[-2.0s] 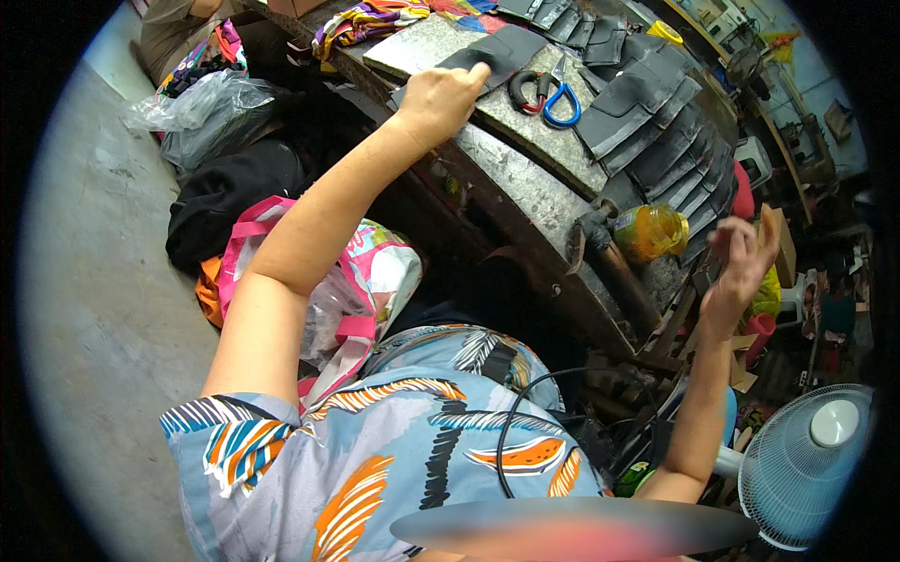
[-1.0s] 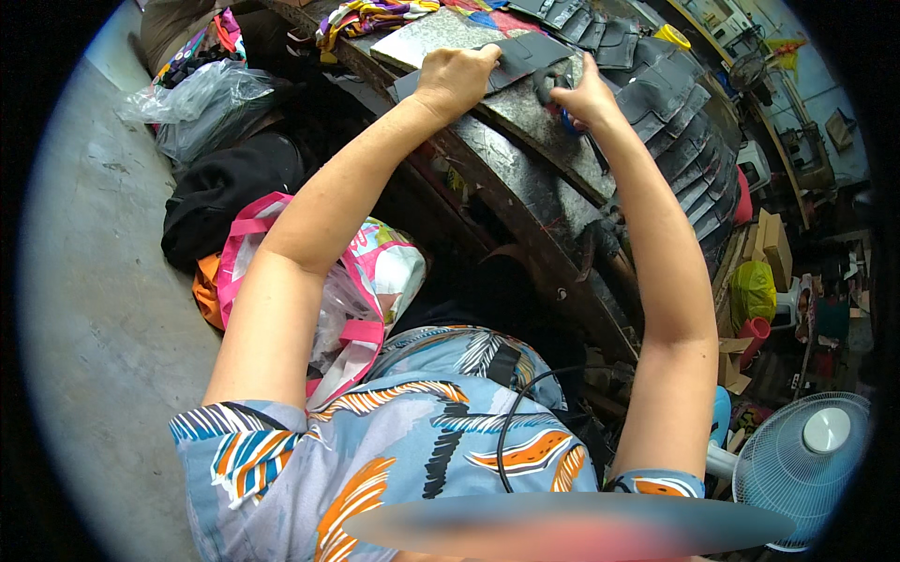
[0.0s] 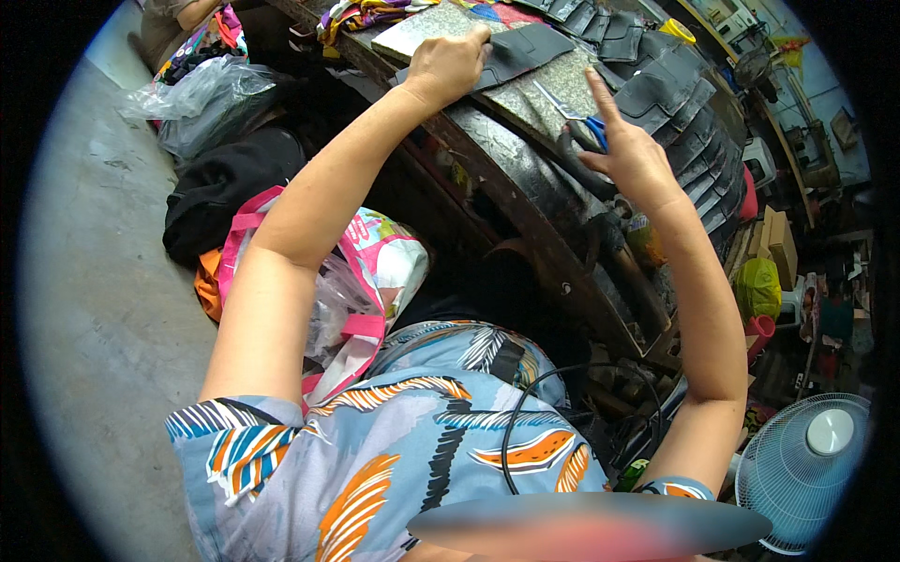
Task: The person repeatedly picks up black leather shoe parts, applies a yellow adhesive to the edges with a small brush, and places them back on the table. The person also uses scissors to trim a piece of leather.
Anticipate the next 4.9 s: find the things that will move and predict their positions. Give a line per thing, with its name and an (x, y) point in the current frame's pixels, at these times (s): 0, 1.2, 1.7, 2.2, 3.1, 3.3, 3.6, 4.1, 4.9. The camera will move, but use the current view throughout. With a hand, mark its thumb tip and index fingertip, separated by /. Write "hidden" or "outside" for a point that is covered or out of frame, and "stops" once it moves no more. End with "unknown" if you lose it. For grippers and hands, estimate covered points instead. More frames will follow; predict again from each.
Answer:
black leather shoe part: (498, 59) (497, 56) (483, 58) (494, 61) (480, 62) (448, 106) (447, 110) (496, 165) (557, 225)
scissors with blue and black handles: (578, 131) (584, 136) (581, 140) (561, 118) (596, 120) (586, 116) (555, 97) (584, 112) (584, 112)
left hand: (490, 54)/(489, 42) (486, 54)/(487, 48) (481, 94)/(487, 92) (499, 44)/(497, 31) (488, 75)/(471, 34) (475, 81)/(449, 40) (429, 69)/(422, 51) (479, 149)/(490, 145) (566, 197)/(570, 173)
right hand: (581, 155)/(593, 70) (587, 160)/(607, 73) (586, 169)/(610, 79) (569, 159)/(583, 61) (586, 127)/(635, 73) (579, 122)/(618, 69) (556, 108)/(577, 46) (682, 194)/(677, 158) (720, 244)/(696, 216)

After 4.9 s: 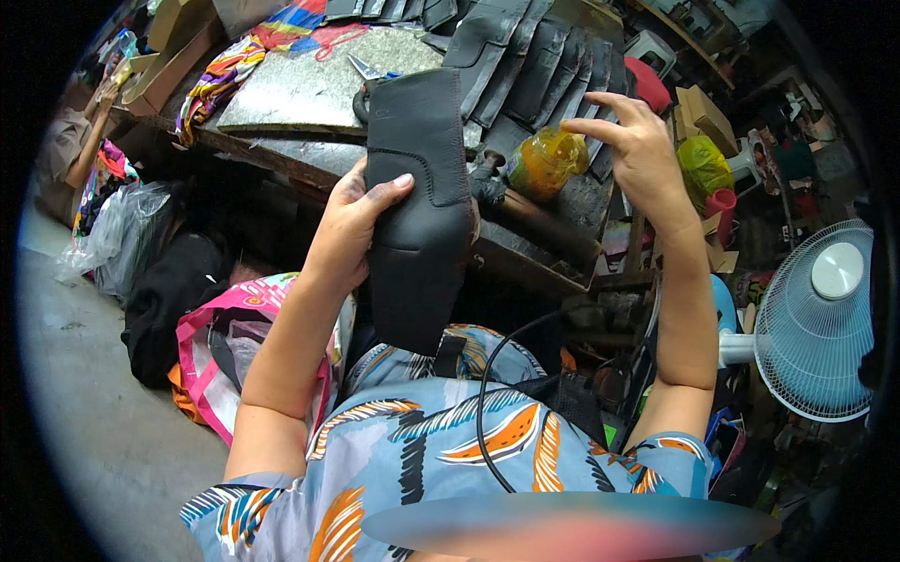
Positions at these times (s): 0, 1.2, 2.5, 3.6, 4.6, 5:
black leather shoe part: (419, 211) (439, 224) (437, 214) (425, 216) (420, 148) (435, 154)
left hand: (409, 181)/(412, 156) (428, 195)/(435, 140) (441, 168)/(437, 129) (426, 149)/(422, 128) (422, 178)/(394, 110) (436, 189)/(411, 108)
right hand: (615, 141)/(574, 128) (593, 131)/(516, 108) (521, 155)/(491, 117) (523, 283)/(491, 199) (570, 180)/(587, 142) (640, 141)/(515, 103)

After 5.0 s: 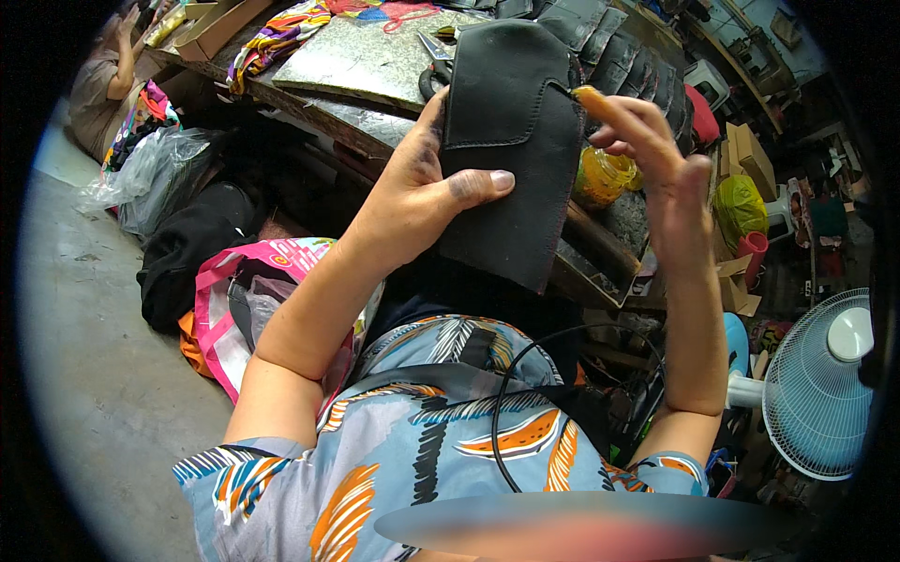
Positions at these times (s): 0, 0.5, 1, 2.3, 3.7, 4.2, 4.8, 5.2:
black leather shoe part: (509, 143) (507, 146) (493, 122) outside hidden hidden hidden hidden
scissors with blue and black handles: (436, 67) (436, 67) (436, 67) (436, 67) (436, 67) (436, 67) (460, 63) (473, 57)
left hand: (508, 178)/(490, 93) (514, 169)/(497, 82) (496, 116)/(488, 58) outside (383, 94)/(385, 64) (361, 74)/(327, 56) (476, 93)/(449, 50) (473, 69)/(466, 27)
right hand: (711, 171)/(593, 110) (656, 171)/(572, 105) (672, 249)/(543, 192) (665, 193)/(676, 172) (678, 197)/(678, 169) (679, 197)/(680, 171) (671, 194)/(675, 170) (672, 193)/(676, 170)

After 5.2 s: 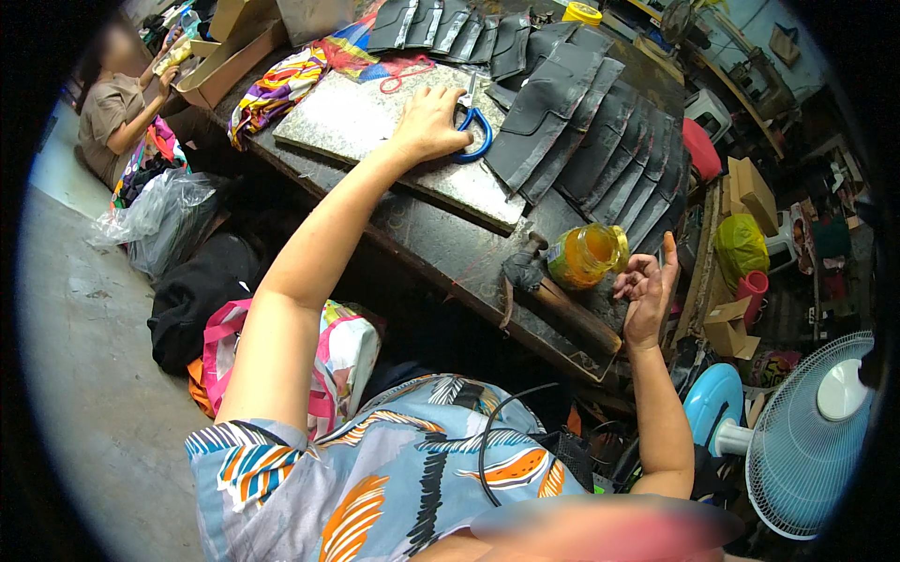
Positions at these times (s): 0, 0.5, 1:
left hand: (464, 133)/(458, 87) (346, 137)/(323, 116) (399, 106)/(387, 91)
right hand: (658, 264)/(666, 234) (666, 268)/(669, 234) (630, 172)/(664, 111)

